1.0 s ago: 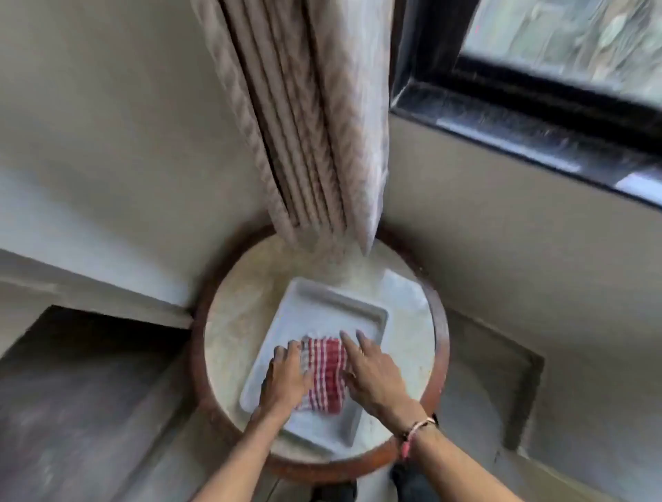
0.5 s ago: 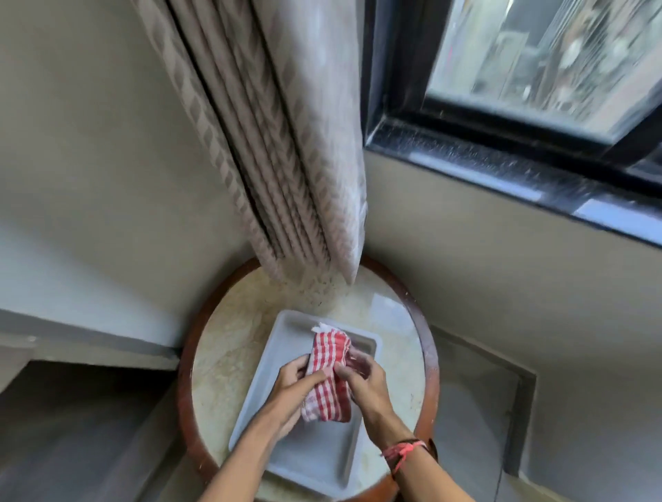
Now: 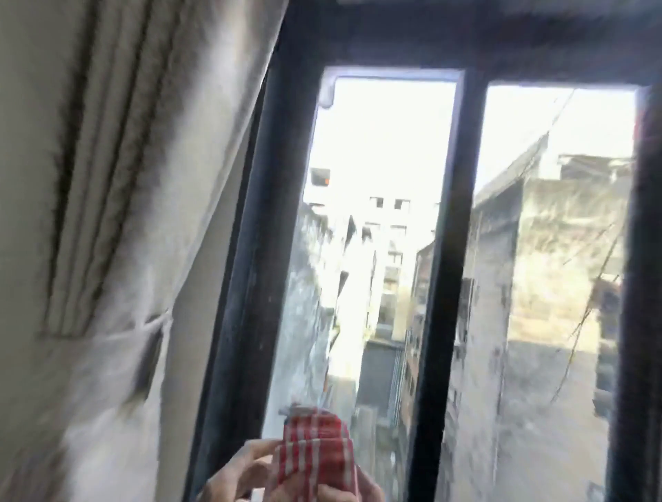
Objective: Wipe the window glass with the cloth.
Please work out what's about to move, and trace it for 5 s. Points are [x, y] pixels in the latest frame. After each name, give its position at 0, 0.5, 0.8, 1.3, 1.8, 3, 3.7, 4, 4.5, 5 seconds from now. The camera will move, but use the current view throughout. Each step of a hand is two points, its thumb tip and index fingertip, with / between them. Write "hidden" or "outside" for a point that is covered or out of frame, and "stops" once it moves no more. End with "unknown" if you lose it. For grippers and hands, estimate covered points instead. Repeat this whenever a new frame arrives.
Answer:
red and white checked cloth: [314, 455] [483, 210] [438, 212] [347, 254] [399, 229] [393, 238] [362, 257] [376, 257] [522, 248] [559, 228]
right hand: outside [464, 219]/[474, 194] [408, 213]/[417, 188] [335, 259]/[322, 246] [383, 226]/[382, 211] [378, 240]/[378, 218] [354, 260]/[352, 236] [363, 266]/[361, 237] [507, 247]/[511, 225] [545, 218]/[548, 200]

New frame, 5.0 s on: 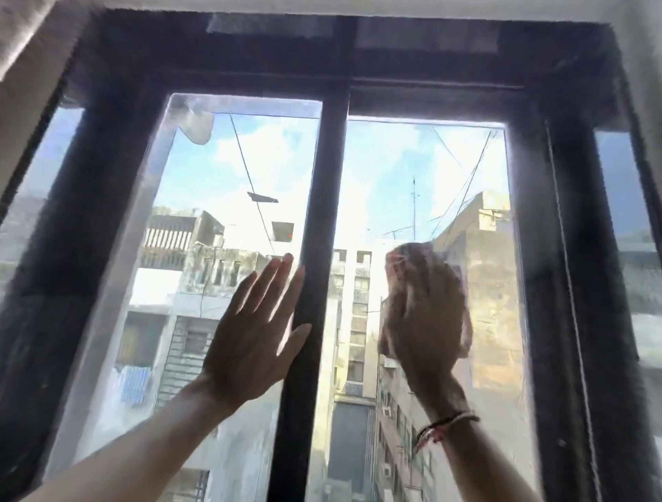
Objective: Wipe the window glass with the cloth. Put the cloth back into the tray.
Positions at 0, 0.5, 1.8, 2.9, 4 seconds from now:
red and white checked cloth: [424, 288] [372, 361] [478, 306] [457, 304] hidden
left hand: [301, 319]/[295, 269] [302, 320]/[291, 273] [300, 324]/[291, 273] [185, 332]/[167, 274] unknown
right hand: [409, 276]/[412, 255] [354, 376]/[346, 331] [449, 289]/[463, 263] [433, 300]/[429, 278] unknown

